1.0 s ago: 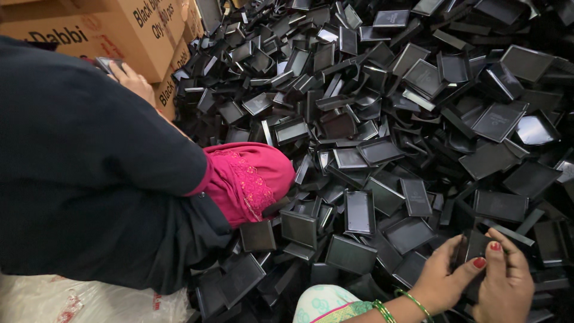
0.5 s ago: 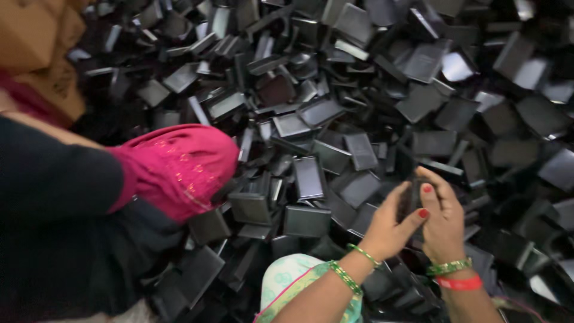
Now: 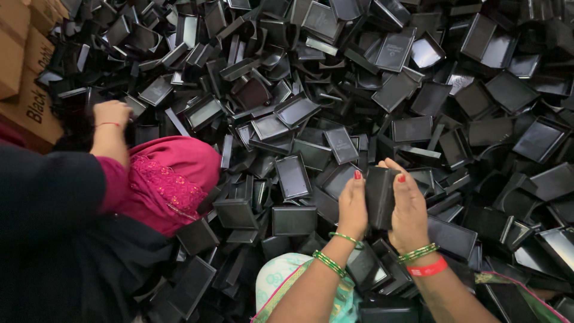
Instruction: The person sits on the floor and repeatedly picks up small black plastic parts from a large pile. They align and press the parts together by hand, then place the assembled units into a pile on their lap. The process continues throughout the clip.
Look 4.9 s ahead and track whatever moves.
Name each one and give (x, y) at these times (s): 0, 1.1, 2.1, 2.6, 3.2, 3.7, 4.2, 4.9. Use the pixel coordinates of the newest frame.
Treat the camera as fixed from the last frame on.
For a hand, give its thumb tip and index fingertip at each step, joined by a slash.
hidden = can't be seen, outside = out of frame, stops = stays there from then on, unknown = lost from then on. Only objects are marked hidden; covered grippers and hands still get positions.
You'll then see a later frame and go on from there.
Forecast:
black plastic case with ribbed side: (379, 197) (400, 215) hidden hidden hidden hidden hidden hidden
black plastic case half: hidden hidden hidden (362, 124) (401, 146) (445, 172) (391, 181) (387, 189)
black ribbed plastic insert: hidden hidden hidden hidden hidden (359, 163) (379, 192) (376, 195)
left hand: (357, 176)/(370, 181) (365, 189)/(372, 193) (326, 160)/(307, 153) (340, 172)/(312, 154) (350, 171)/(324, 149) (374, 174)/(358, 149) (365, 170)/(383, 174) (366, 169)/(379, 172)
right hand: (402, 176)/(387, 161) (413, 245)/(417, 229) (328, 142)/(340, 131) (355, 134)/(362, 111) (398, 153)/(392, 140) (463, 158)/(426, 147) (378, 184)/(399, 144) (386, 175)/(398, 152)

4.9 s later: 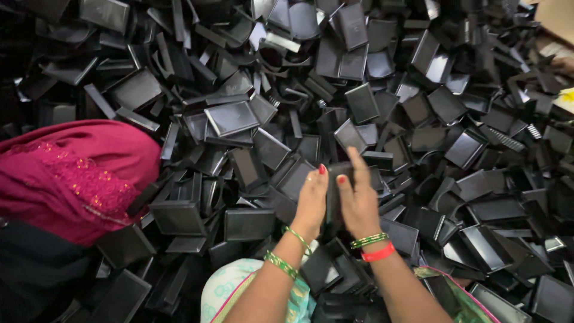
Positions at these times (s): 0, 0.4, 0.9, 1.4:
left hand: (323, 170)/(334, 172) (335, 178)/(329, 176) (245, 154)/(271, 155) (277, 153)/(291, 156)
right hand: (343, 177)/(354, 154) (357, 166)/(355, 176) (344, 256)/(335, 253) (323, 104)/(336, 79)

